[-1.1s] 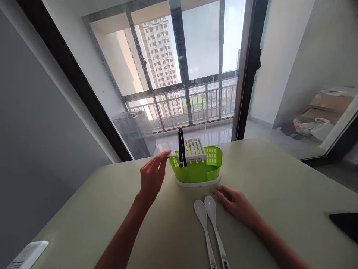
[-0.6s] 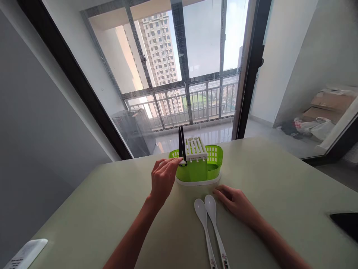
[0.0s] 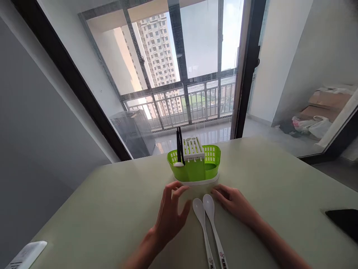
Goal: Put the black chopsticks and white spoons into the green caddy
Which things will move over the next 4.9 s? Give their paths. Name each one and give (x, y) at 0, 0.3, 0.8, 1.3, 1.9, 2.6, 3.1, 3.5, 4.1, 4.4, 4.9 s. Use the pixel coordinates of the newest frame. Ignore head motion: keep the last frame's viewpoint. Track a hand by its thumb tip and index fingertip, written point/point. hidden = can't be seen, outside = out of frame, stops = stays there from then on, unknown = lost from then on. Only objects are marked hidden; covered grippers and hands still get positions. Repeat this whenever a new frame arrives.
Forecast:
white spoon: (203, 225) (201, 223) (189, 225) (157, 189) (159, 150) (167, 159) (170, 162) stops
white spoon: (213, 223) (213, 223) (213, 223) (213, 223) (213, 223) (213, 223) (213, 223) (213, 223) (212, 220) (207, 211) (151, 147)
left hand: (187, 198)/(187, 186) (201, 213)/(196, 199) (192, 209)/(193, 211) (151, 177)/(149, 173) (157, 152)/(150, 147) (165, 160)/(165, 157) (169, 166)/(169, 161) (191, 197)/(188, 193) (212, 198)/(211, 204) (203, 190)/(204, 199) (140, 142)/(136, 144)

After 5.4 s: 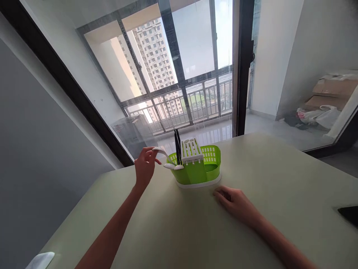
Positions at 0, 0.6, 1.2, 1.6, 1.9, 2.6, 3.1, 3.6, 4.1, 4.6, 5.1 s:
green utensil caddy: (195, 167) (195, 167) (197, 166) (221, 152) (232, 150) stops
white spoon: (159, 151) (162, 161) (205, 146) stops
left hand: (158, 149)/(156, 151) (164, 162)/(165, 160) (190, 186)/(181, 172) (215, 173)/(200, 161) (224, 173)/(207, 158) (213, 238)/(206, 209) (213, 240)/(207, 211) (213, 240)/(207, 212) stops

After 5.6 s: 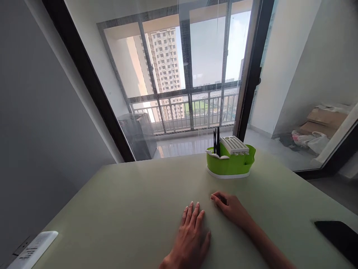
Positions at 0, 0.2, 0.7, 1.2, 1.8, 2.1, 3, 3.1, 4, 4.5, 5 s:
left hand: (207, 234)/(207, 212) (207, 234)/(207, 212) (206, 235)/(206, 210) (206, 234)/(205, 208) (181, 206)/(173, 189) (171, 196)/(164, 185) (159, 191)/(152, 189) (159, 190)/(152, 189) (161, 189)/(155, 188) (161, 190)/(157, 189) (163, 193)/(161, 191)

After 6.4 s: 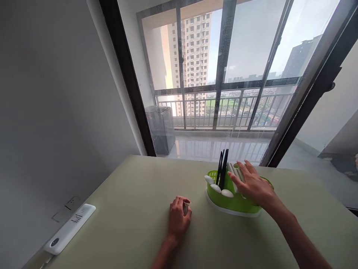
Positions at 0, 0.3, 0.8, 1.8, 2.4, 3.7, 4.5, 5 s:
green utensil caddy: (238, 196) (224, 199) (219, 202) (221, 201) (225, 197) stops
bunch of black chopsticks: (222, 169) (222, 169) (222, 169) (222, 169) (222, 169) (202, 163) (142, 230) (177, 216)
left hand: (188, 207)/(191, 204) (188, 206)/(190, 204) (188, 202)/(189, 202) (189, 199)/(188, 200) (182, 193)/(183, 196) (187, 144)/(185, 143) (145, 192)/(143, 193) (154, 194)/(149, 190)
right hand: (231, 171)/(237, 163) (215, 174)/(225, 166) (211, 179)/(218, 169) (215, 186)/(218, 170) (245, 236)/(230, 200) (259, 249)/(239, 210) (247, 258)/(225, 223) (251, 263)/(228, 224)

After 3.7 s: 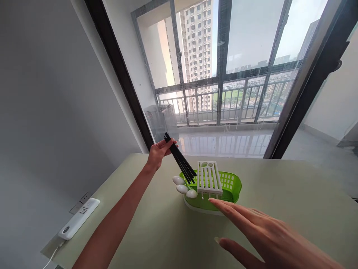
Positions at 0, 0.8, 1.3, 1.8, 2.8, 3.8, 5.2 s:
green utensil caddy: (210, 190) (210, 190) (210, 190) (210, 190) (210, 190) (210, 190) (190, 174)
bunch of black chopsticks: (180, 158) (129, 215) (132, 222) stops
white spoon: (191, 194) (191, 194) (191, 194) (191, 194) (175, 173) (145, 217) (146, 217)
white spoon: (182, 189) (182, 189) (182, 189) (182, 189) (174, 168) (160, 212) (160, 207)
white spoon: (178, 180) (178, 180) (178, 180) (175, 172) (171, 160) (163, 204) (165, 203)
left hand: (174, 141)/(174, 140) (140, 188)/(140, 188) (150, 189)/(146, 185) (195, 210)/(197, 187) (162, 150)/(165, 160) (167, 189)/(160, 197) (186, 174)/(191, 165)
right hand: (224, 236)/(209, 202) (213, 244)/(196, 213) (215, 249)/(199, 214) (218, 248)/(202, 213) (225, 243)/(210, 209) (218, 240)/(204, 209) (245, 227)/(232, 192)

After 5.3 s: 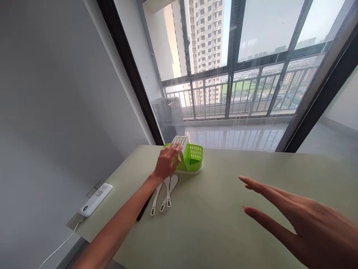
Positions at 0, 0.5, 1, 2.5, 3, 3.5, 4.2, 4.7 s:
green utensil caddy: (184, 157) (167, 157) stops
left hand: (180, 156)/(184, 148) (178, 220)/(183, 203) (168, 249)/(172, 233) (166, 247)/(172, 241) stops
right hand: (249, 210)/(239, 178) (254, 246)/(248, 221) outside/(269, 249) unknown

